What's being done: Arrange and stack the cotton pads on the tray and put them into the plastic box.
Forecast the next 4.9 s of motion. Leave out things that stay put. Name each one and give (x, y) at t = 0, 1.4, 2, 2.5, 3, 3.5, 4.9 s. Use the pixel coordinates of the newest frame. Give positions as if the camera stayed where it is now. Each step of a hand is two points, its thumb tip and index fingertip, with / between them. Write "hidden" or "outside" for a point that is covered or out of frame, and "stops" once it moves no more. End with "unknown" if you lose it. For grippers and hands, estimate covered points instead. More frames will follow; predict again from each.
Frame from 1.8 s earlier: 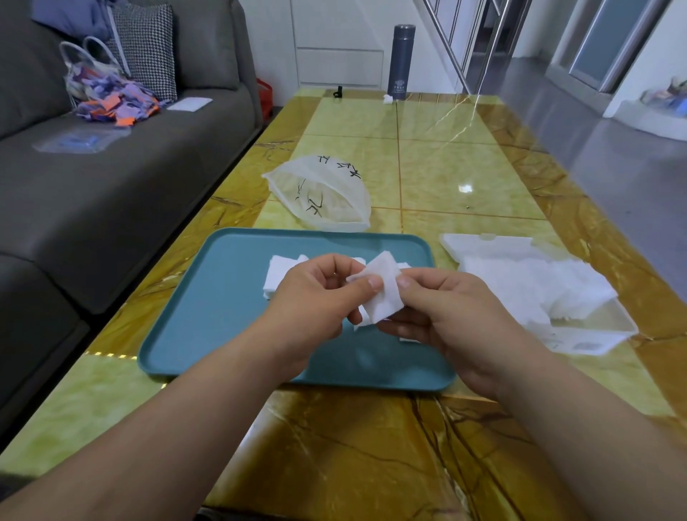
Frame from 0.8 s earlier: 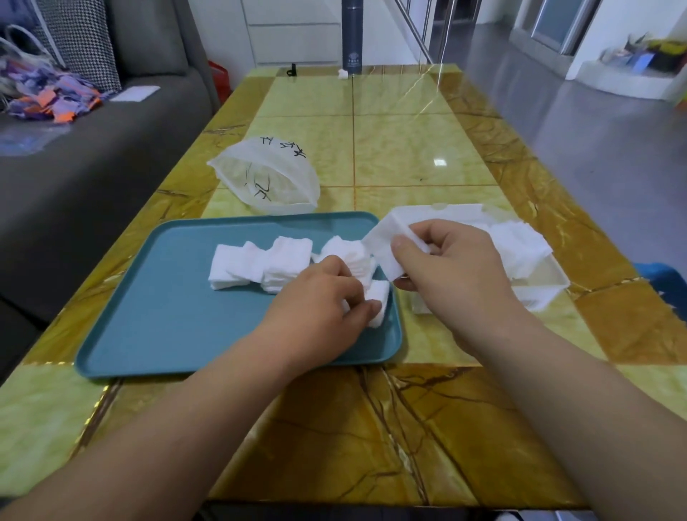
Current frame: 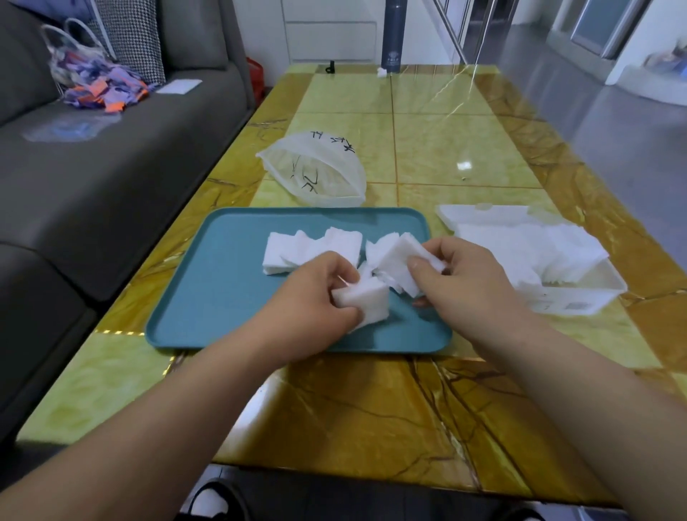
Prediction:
bunch of white cotton pads: (406, 263) (374, 302) (418, 275) (406, 275) (381, 287) (372, 292) (430, 270)
thick white cotton pad stack: (363, 301) (374, 313) hidden hidden hidden hidden hidden
thin white cotton pad: hidden (363, 274) (361, 281) (354, 277) (363, 296) (368, 300) hidden
rumpled white cotton pad stack: (382, 250) (382, 250) (382, 250) (382, 250) (382, 250) (382, 250) (398, 296)
left hand: (357, 312)/(356, 287) (368, 316)/(358, 308) (383, 299)/(362, 285) (339, 271)/(342, 280) (336, 289)/(343, 285) (363, 290)/(351, 288) (360, 283)/(381, 279)
right hand: (413, 260)/(407, 266) (397, 303)/(393, 289) (421, 275)/(422, 271) (408, 274)/(409, 273) (386, 290)/(380, 275) (383, 312)/(360, 284) (441, 277)/(439, 272)

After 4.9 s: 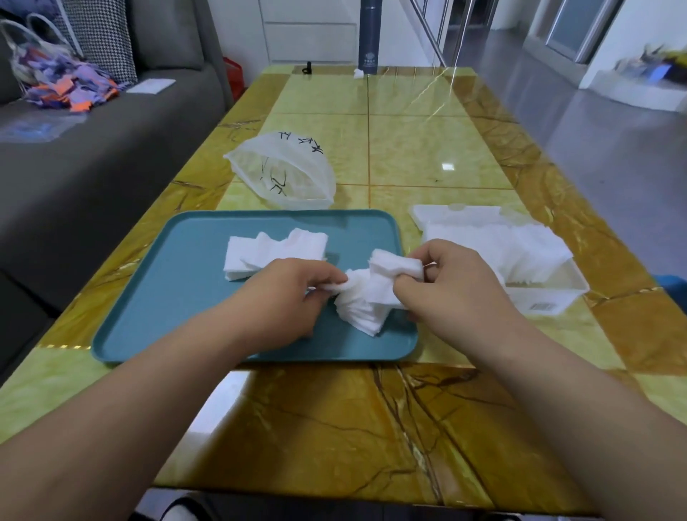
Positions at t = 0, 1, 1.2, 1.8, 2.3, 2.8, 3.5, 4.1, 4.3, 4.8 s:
bunch of white cotton pads: (393, 275) (357, 254) (394, 248) (399, 257) (395, 253) (353, 270) (362, 268) (428, 252) (488, 236) (540, 248)
rumpled white cotton pad stack: (361, 302) (352, 307) (352, 307) (366, 308) (377, 320) stops
small wad of white cotton pads: hidden hidden hidden (367, 287) (331, 259) (352, 281) hidden hidden hidden hidden
left hand: (324, 289)/(346, 284) (356, 260)/(326, 267) (362, 284)/(351, 261) (366, 286)/(366, 282) (312, 257)/(322, 246) (336, 277)/(335, 264) (354, 285)/(349, 270) (418, 261)/(421, 252) (469, 244)/(473, 238) (489, 259)/(459, 236)
right hand: (404, 282)/(401, 277) (348, 283)/(351, 259) (391, 252)/(394, 247) (403, 251)/(400, 256) (394, 246)/(398, 249) (375, 272)/(351, 262) (361, 283)/(354, 252) (428, 265)/(423, 246) (483, 242)/(477, 234) (526, 253)/(544, 252)

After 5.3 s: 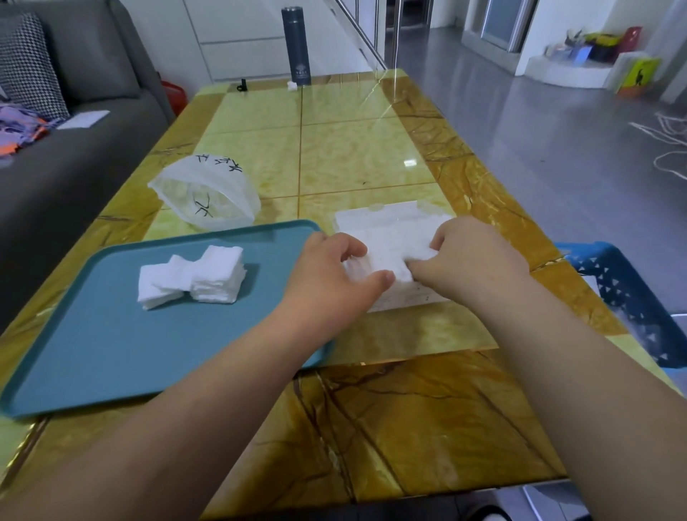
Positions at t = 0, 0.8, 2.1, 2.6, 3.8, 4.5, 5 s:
rumpled white cotton pad stack: (301, 329) (301, 329) (274, 271) (292, 273) (244, 300) (255, 302) (265, 295)
tall white cotton pad stack: (218, 273) (218, 273) (244, 278) (279, 259) stops
square white cotton pad stack: (157, 286) (157, 286) (157, 286) (157, 286) (157, 286) (157, 286) (206, 316)
loose white cotton pad: (178, 274) (178, 274) (191, 280) (246, 303) (232, 302) hidden hidden
left hand: (391, 268)/(367, 245) (286, 292)/(283, 279) (233, 317)/(249, 276) (232, 298)/(240, 294) (217, 302)/(217, 287) (191, 300)/(185, 264) (213, 320)/(213, 309)
right hand: (413, 257)/(433, 258) (364, 235)/(373, 235) (266, 275)/(263, 270) (289, 275)/(283, 267) (251, 285)/(228, 286) (247, 305)/(236, 297) (258, 298)/(247, 291)

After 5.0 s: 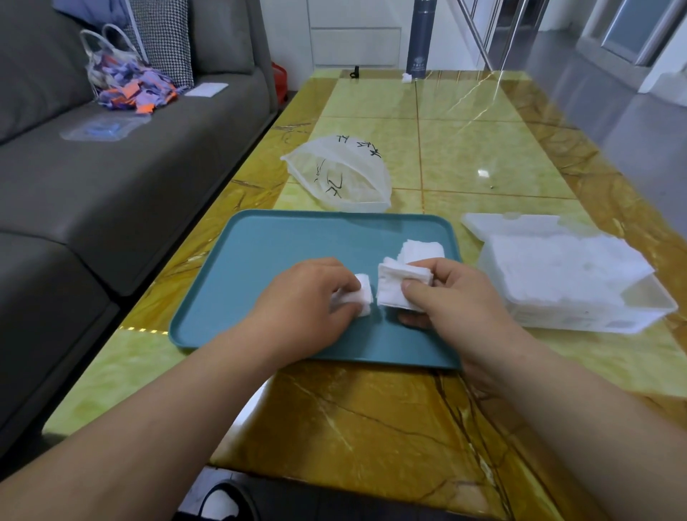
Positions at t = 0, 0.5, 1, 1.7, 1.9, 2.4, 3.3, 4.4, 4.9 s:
rumpled white cotton pad stack: (401, 285) (406, 282) (386, 276) (389, 270) (393, 283) (393, 280) outside hidden hidden
left hand: (361, 299)/(358, 288) (336, 265)/(348, 261) (368, 268)/(371, 259) (375, 267)/(363, 252) (383, 296)/(387, 281) (385, 294)/(386, 295) (627, 275)/(644, 262) (606, 299)/(615, 301) (409, 288)/(415, 288)
right hand: (405, 287)/(397, 278) (409, 284)/(400, 275) (397, 274)/(376, 261) (397, 291)/(378, 262) (400, 300)/(382, 275) (399, 295)/(388, 252) outside (622, 302)/(642, 309) (452, 279)/(440, 254)

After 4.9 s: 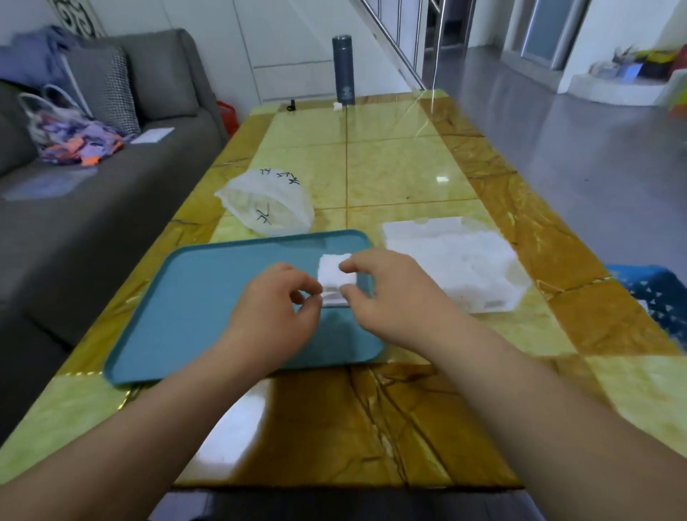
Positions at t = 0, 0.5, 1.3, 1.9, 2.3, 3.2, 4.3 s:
tall white cotton pad stack: (336, 276) (327, 305) (326, 283) (321, 290) (318, 296) (344, 279) (315, 282)
left hand: (317, 297)/(322, 296) (303, 310)/(300, 294) (278, 300)/(298, 281) (308, 290)/(302, 260) (297, 277)/(301, 278) (309, 305)/(319, 297) (301, 282)/(298, 281)
right hand: (346, 284)/(340, 264) (317, 313)/(325, 292) (338, 278)/(325, 285) (320, 272)/(312, 279) (312, 285)/(311, 272) (345, 267)/(341, 257) (327, 279)/(312, 262)

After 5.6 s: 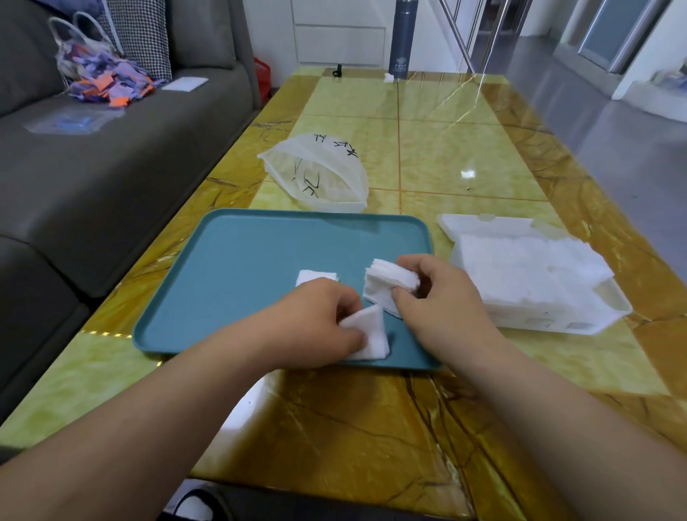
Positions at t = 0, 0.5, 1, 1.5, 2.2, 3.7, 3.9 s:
tall white cotton pad stack: (390, 286) (373, 291) (378, 294) (376, 299) (375, 294) (363, 298) (362, 298)
square white cotton pad stack: (316, 278) (314, 282) (313, 287) (313, 288) (313, 288) (353, 300) (359, 305)
flat white cotton pad stack: (367, 332) (369, 310) hidden hidden hidden hidden hidden
left hand: (359, 332)/(357, 328) (367, 310)/(362, 307) (320, 288)/(326, 264) (331, 278)/(331, 243) (307, 282)/(308, 249) (351, 312)/(344, 293) (365, 318)/(347, 269)
right hand: (399, 287)/(397, 259) (384, 299)/(369, 279) (391, 304)/(377, 268) (387, 306)/(373, 272) (384, 295)/(380, 256) (357, 336)/(364, 274) (366, 326)/(360, 278)

